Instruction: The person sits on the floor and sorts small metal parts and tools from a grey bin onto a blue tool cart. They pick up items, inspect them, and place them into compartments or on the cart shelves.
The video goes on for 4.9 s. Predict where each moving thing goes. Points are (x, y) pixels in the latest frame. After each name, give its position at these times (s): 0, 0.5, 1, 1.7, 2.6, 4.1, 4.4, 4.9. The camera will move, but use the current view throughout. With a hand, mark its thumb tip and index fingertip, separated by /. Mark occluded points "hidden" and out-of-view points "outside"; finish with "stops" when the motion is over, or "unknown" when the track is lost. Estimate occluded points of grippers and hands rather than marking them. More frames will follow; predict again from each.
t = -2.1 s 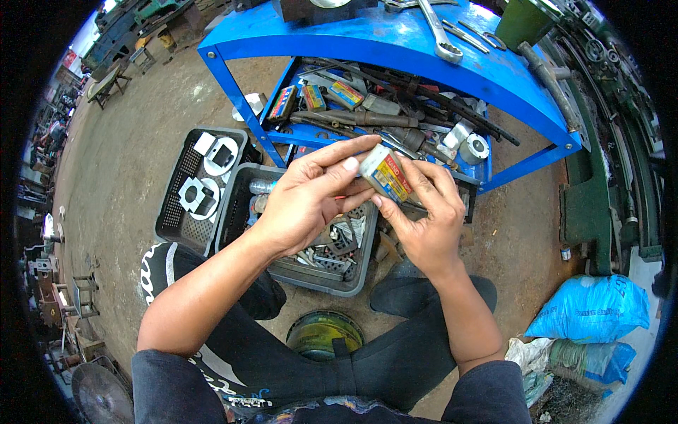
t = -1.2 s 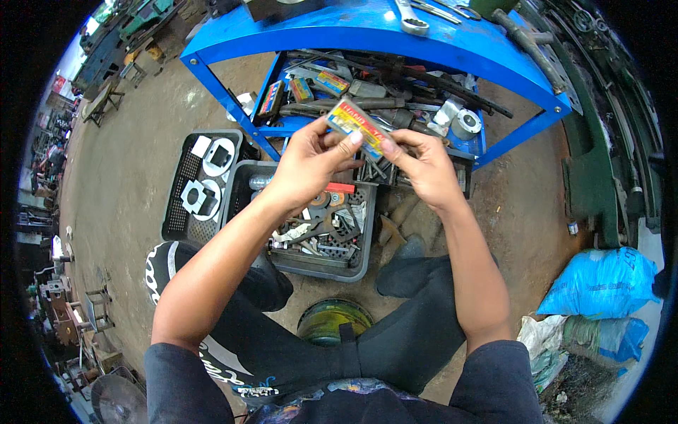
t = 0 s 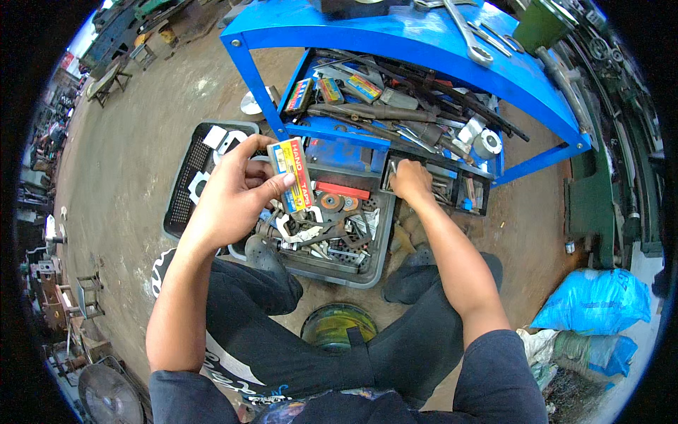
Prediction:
yellow and red hand taps box: (291, 176) (301, 178) (305, 180) (315, 174) (306, 170) (306, 171) (301, 167) (289, 164)
bunch of steel taps and drill bits: (391, 177) (394, 176) (392, 172) (393, 172) (421, 174) (396, 182) (394, 185) (396, 178)
left hand: (294, 175)/(280, 150) (298, 180)/(285, 154) (306, 181)/(291, 157) (316, 177)/(304, 152) (307, 172)/(292, 149) (308, 170)/(296, 150) (302, 167)/(290, 147) (291, 163)/(284, 143)
right hand: (390, 178)/(402, 176) (393, 160)/(403, 164) (384, 176)/(396, 165) (384, 175)/(398, 166) (428, 156)/(427, 157) (409, 184)/(396, 173) (401, 176)/(398, 177) (398, 178)/(401, 178)

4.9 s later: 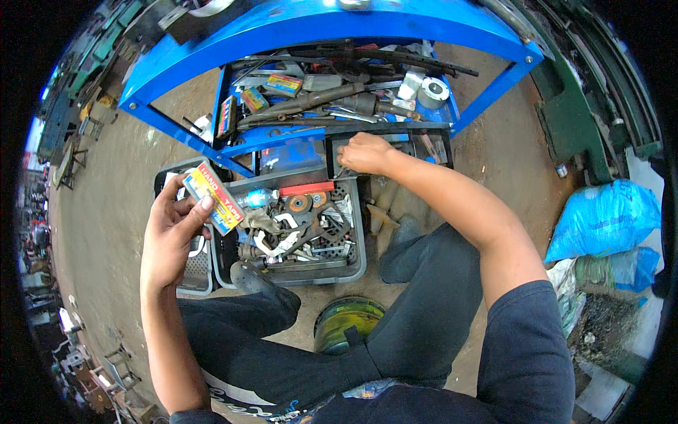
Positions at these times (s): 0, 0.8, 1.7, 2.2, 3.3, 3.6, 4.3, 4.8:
yellow and red hand taps box: (213, 198) (236, 197) (235, 206) (241, 205) (259, 192) (260, 192) (249, 196) (248, 195)
bunch of steel taps and drill bits: (346, 161) (389, 140) (336, 149) (343, 152) (391, 130) (397, 133) outside outside
left hand: (211, 198)/(204, 179) (232, 194)/(227, 182) (233, 205)/(228, 190) (237, 203)/(230, 186) (259, 189)/(251, 177) (261, 189)/(252, 173) (247, 202)/(238, 179) (243, 198)/(235, 175)
right hand: (350, 161)/(354, 159) (383, 112)/(377, 118) (338, 158)/(345, 150) (342, 165)/(355, 149) (384, 112)/(372, 115) (384, 106)/(381, 112) (404, 1)/outside outside

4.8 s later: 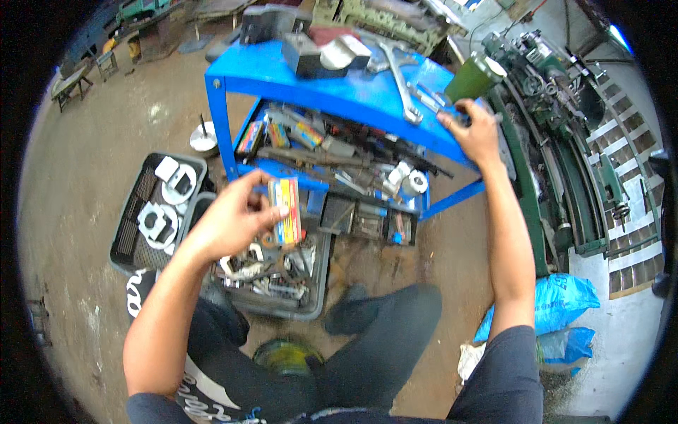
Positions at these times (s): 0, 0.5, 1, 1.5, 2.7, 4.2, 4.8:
yellow and red hand taps box: (286, 211) (283, 204) (286, 203) (300, 205) (295, 197) (299, 189) (300, 184)
left hand: (286, 211)/(278, 192) (286, 201)/(277, 182) (291, 200)/(281, 188) (300, 203)/(289, 191) (300, 197)/(289, 178) (302, 188)/(289, 173) (301, 184)/(288, 168)
right hand: (440, 117)/(457, 106) (444, 117)/(463, 103) (354, 219)/(347, 216) (342, 212)/(338, 210) (348, 220)/(349, 216) (348, 226)/(342, 225) (341, 225)/(342, 226)

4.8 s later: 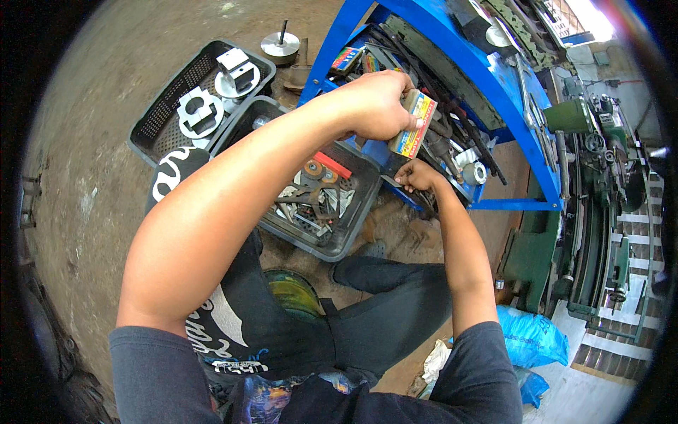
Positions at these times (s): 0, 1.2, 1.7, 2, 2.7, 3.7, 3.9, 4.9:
yellow and red hand taps box: (413, 124) (485, 143) (482, 138) (478, 131) (463, 134) (481, 131) (485, 137) (468, 131)
few thin steel taps: (405, 178) (549, 148) (557, 138) (553, 139) hidden hidden hidden hidden
left hand: (419, 124)/(404, 103) (413, 129)/(399, 105) (412, 125)/(398, 99) (411, 123)/(399, 94) stops
right hand: (395, 181)/(395, 182) (548, 152)/(552, 147) (552, 137)/(562, 129) (543, 133)/(549, 130) (479, 164)/(483, 164) (384, 175)/(385, 172) stops

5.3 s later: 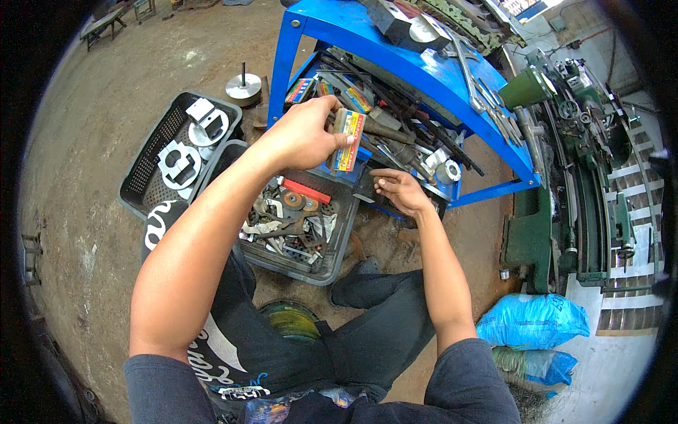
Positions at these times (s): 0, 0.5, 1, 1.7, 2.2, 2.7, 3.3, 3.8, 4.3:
yellow and red hand taps box: (347, 141) (351, 147) (350, 147) (385, 181) (363, 182) (366, 182) stops
small steel bit: (379, 177) (499, 159) (514, 124) hidden hidden hidden hidden hidden hidden
left hand: (353, 140)/(338, 117) (350, 147)/(336, 124) (350, 148)/(336, 126) (355, 162)/(344, 133) (356, 181)/(346, 155) (351, 184)/(340, 158) (347, 222)/(348, 200) (331, 209)/(332, 194) (322, 95)/(306, 97)
right hand: (377, 182)/(371, 175) (493, 162)/(499, 151) (514, 125)/(517, 118) (378, 186)/(379, 190) (359, 186)/(367, 188) (371, 184)/(378, 187) (423, 206)/(429, 205) (422, 193)/(427, 189) (430, 179)/(432, 179)

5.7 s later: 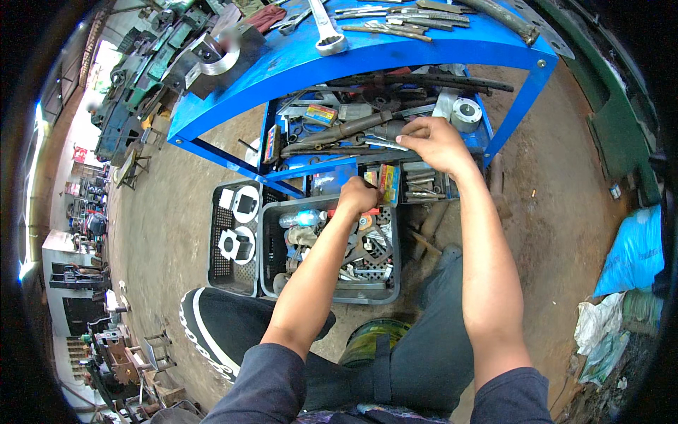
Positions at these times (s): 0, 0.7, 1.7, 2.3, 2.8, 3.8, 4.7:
worn yellow and blue tap box: (389, 183) (385, 181) (374, 184) stops
yellow and blue tap box: (321, 114) (321, 114) (318, 110) (343, 172) (382, 173) (390, 183) (398, 155)
left hand: (381, 193)/(370, 195) (382, 193)/(374, 187) (327, 114)/(305, 113) (341, 178)/(332, 177) (381, 180)/(374, 177) (395, 193)/(382, 177) (276, 151)/(270, 153)
right hand: (397, 142)/(403, 138) (395, 148)/(400, 142) (387, 166)/(394, 155) (389, 175)/(395, 172) (396, 159)/(401, 148) (394, 185)/(386, 158) (398, 154)/(406, 134)

